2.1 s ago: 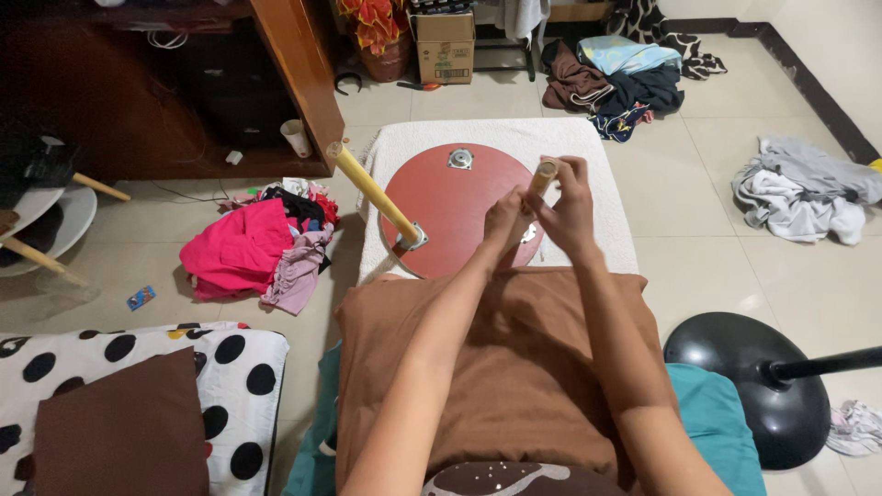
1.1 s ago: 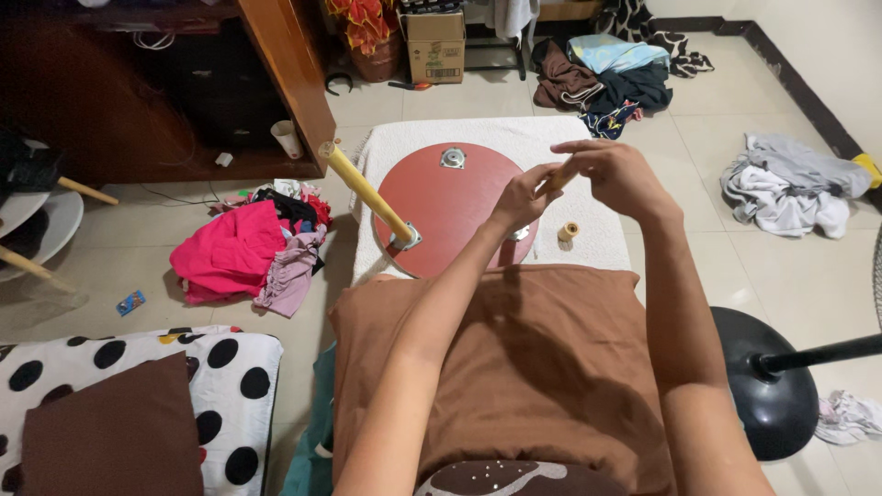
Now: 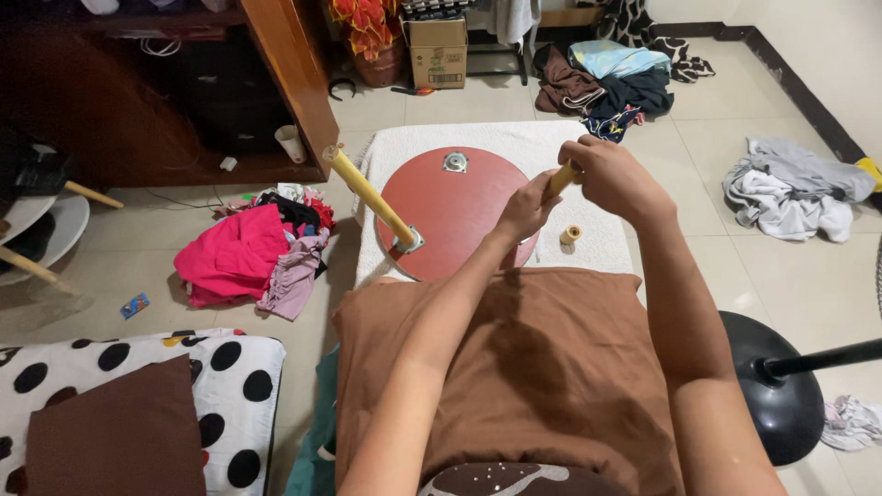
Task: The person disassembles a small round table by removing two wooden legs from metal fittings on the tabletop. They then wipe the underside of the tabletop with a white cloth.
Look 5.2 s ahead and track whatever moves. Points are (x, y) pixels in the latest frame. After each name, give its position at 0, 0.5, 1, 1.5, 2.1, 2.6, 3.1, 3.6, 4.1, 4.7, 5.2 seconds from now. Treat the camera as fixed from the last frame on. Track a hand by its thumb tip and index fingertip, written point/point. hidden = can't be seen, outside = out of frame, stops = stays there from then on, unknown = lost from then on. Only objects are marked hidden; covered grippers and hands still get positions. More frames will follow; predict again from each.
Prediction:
wooden table leg: (551, 190) (547, 194) (546, 193) (545, 194) (545, 208) (548, 194) (545, 201) (543, 204) (547, 202) (543, 203) (549, 199)
left hand: (563, 196)/(560, 169) (563, 202)/(545, 182) (557, 205)/(544, 187) (544, 208)/(545, 185) (560, 218)/(537, 202) (550, 206)/(551, 181) (556, 214)/(535, 197) (548, 217)/(545, 196) (550, 221)/(550, 195) (551, 220)/(539, 200) (548, 212)/(558, 180)
right hand: (569, 175)/(568, 161) (551, 170)/(565, 166) (564, 171)/(566, 162) (577, 176)/(565, 171) (558, 174)/(583, 181) (582, 179)/(570, 176) (559, 181)/(574, 179) (552, 187)/(563, 180) (580, 192)/(571, 186) (551, 186)/(573, 188) (583, 188)/(568, 179)

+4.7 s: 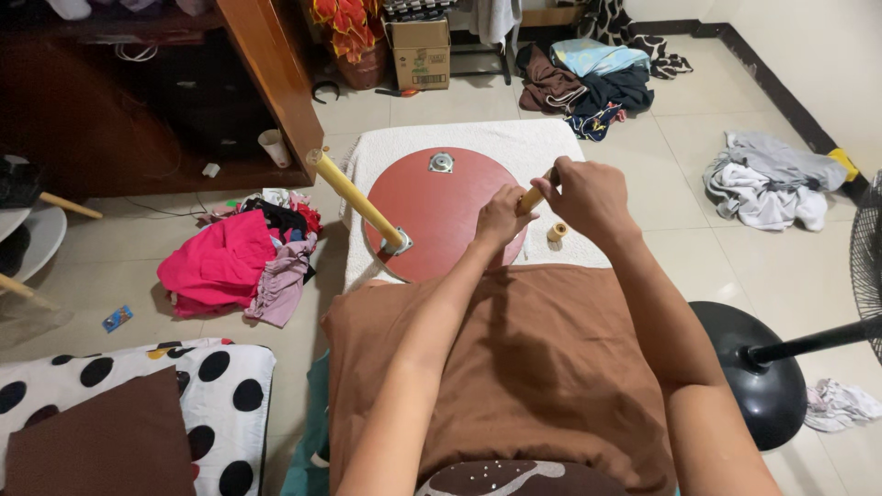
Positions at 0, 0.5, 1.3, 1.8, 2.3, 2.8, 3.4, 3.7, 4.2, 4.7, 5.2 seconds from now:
left hand: (538, 217)/(525, 197) (535, 208)/(543, 176) (533, 213)/(540, 179) (533, 208)/(541, 182) (546, 212)/(537, 191) (531, 214)/(540, 191) (547, 219)/(537, 194) (534, 213)/(540, 186) (540, 216)/(529, 195) (540, 211)/(540, 186) (542, 212)/(529, 198)
right hand: (536, 183)/(558, 184) (568, 184)/(553, 175) (571, 187)/(552, 177) (565, 190)/(560, 179) (552, 173)/(560, 172) (574, 195)/(562, 190) (554, 185)/(568, 181) (564, 198)/(556, 193) (541, 186)/(553, 183) (571, 198)/(554, 190) (536, 182)/(552, 184)

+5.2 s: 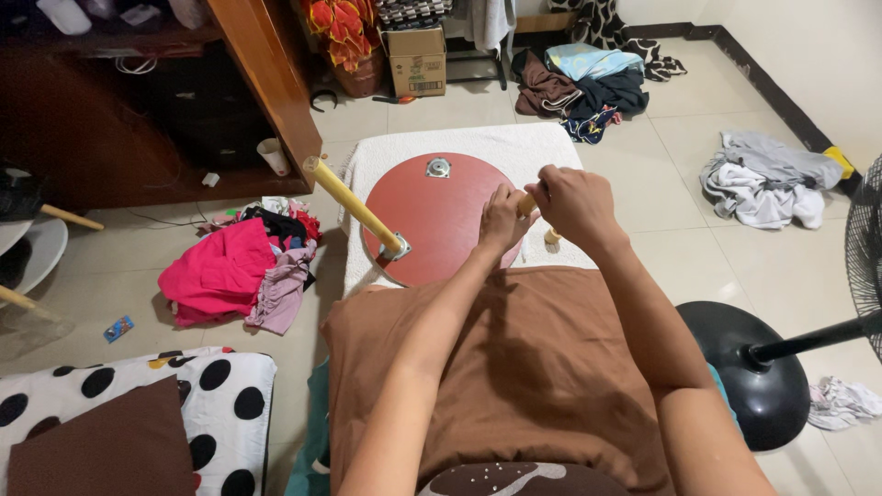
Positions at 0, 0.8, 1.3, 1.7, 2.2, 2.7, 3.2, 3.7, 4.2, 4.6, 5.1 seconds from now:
wooden table leg: (525, 205) (527, 207) (527, 205) (526, 213) (529, 214) (524, 210) (528, 204) (515, 202) (535, 156) (535, 177) (530, 188)
left hand: (538, 216)/(525, 202) (538, 219)/(526, 201) (525, 220)/(527, 195) (537, 229)/(525, 209) (539, 233)/(530, 209) (525, 228)/(520, 206) (523, 213)/(526, 192) (510, 215)/(522, 198) (446, 230)/(455, 210) (429, 238)/(435, 219) (426, 242)/(430, 224)
right hand: (531, 185)/(546, 187) (534, 190)/(550, 186) (554, 198)/(541, 191) (531, 199)/(551, 191) (536, 200)/(548, 187) (530, 214)/(538, 195) (551, 207)/(561, 206) (547, 241)/(558, 237) (548, 211)/(551, 191) (537, 223)/(534, 205) (537, 247)/(534, 228)

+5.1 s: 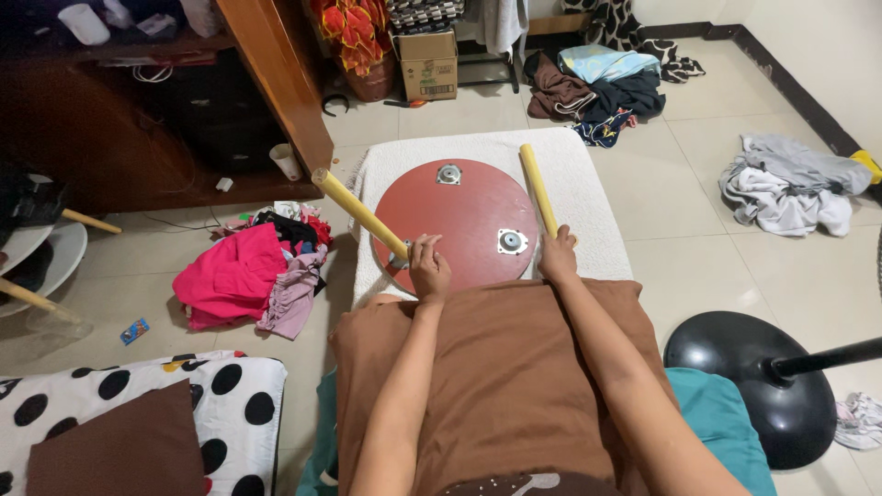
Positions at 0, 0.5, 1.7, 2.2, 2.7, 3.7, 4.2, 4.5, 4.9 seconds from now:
left hand: (434, 254)/(438, 236) (396, 256)/(381, 241) (379, 215)/(355, 218) (371, 210)/(357, 203) (347, 218)/(352, 211) (366, 215)/(355, 204) (365, 210)/(350, 208) stops
right hand: (549, 257)/(545, 238) (544, 259)/(542, 252) (480, 292)/(468, 275) (444, 264)/(437, 248) (355, 222)/(362, 187) (344, 206)/(347, 187) (329, 200)/(341, 177) (338, 202)/(326, 176) (324, 206)/(320, 176)

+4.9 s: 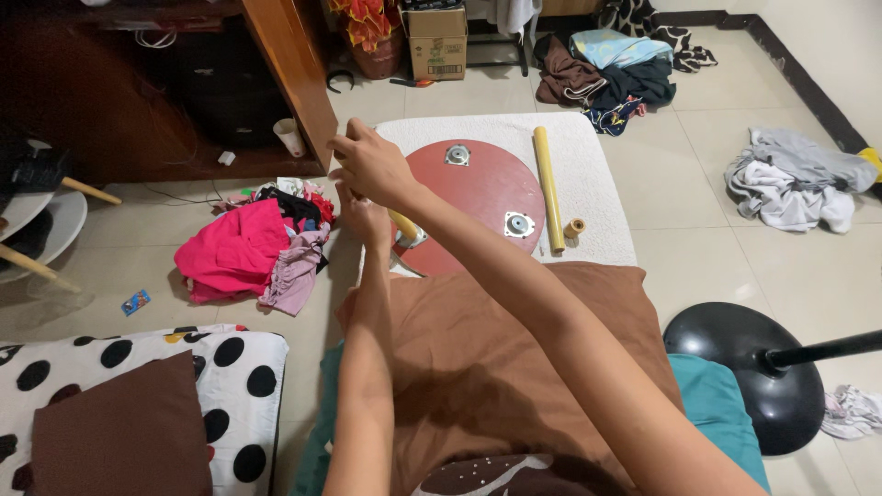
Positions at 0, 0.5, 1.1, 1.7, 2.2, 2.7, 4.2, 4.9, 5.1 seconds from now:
right hand: (335, 176)/(331, 145) (348, 169)/(332, 136) (347, 163)/(338, 136) (343, 160)/(347, 138) (337, 166)/(354, 155) (334, 167)/(349, 149) (349, 163)/(343, 142) (347, 175)/(332, 152) (340, 169)/(343, 151)

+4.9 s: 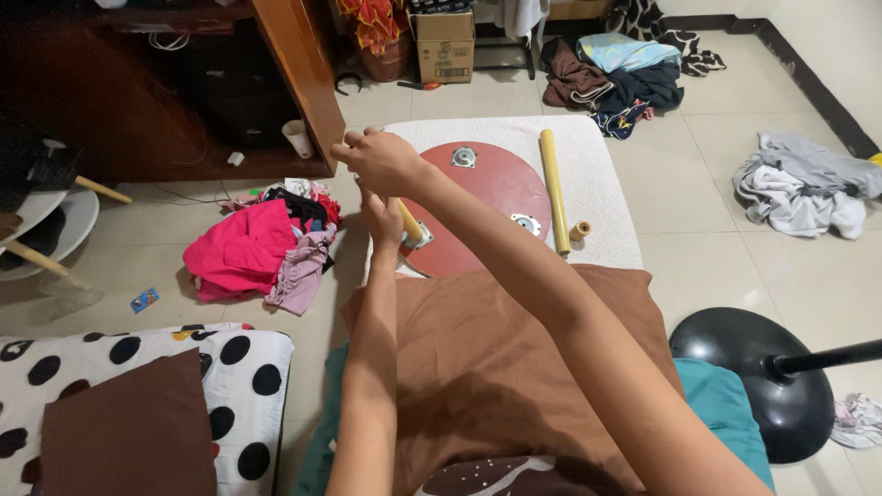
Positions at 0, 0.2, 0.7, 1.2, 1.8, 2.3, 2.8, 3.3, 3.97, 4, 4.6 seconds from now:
wooden table leg: (393, 197) (391, 197) (385, 202) (383, 202) (394, 196) (400, 209) (412, 188) (436, 208) (511, 165) (521, 163) (607, 179)
left hand: (391, 182)/(372, 166) (384, 184)/(376, 174) (383, 184)/(362, 184) (388, 188)/(370, 189) (401, 205)/(397, 192) (414, 214)/(403, 192) (414, 210)/(405, 190) (432, 196)/(444, 194) (463, 234)/(453, 204) (462, 237)/(452, 208) (452, 239)/(446, 219)
right hand: (356, 178)/(341, 154) (348, 172)/(352, 154) (355, 187)/(336, 170) (380, 193)/(359, 157) (399, 205)/(398, 189) (405, 216)/(404, 201) (422, 212)/(413, 189) (486, 226)/(462, 214) (539, 239)/(541, 198) (544, 236)/(549, 196) (605, 241)/(622, 213)

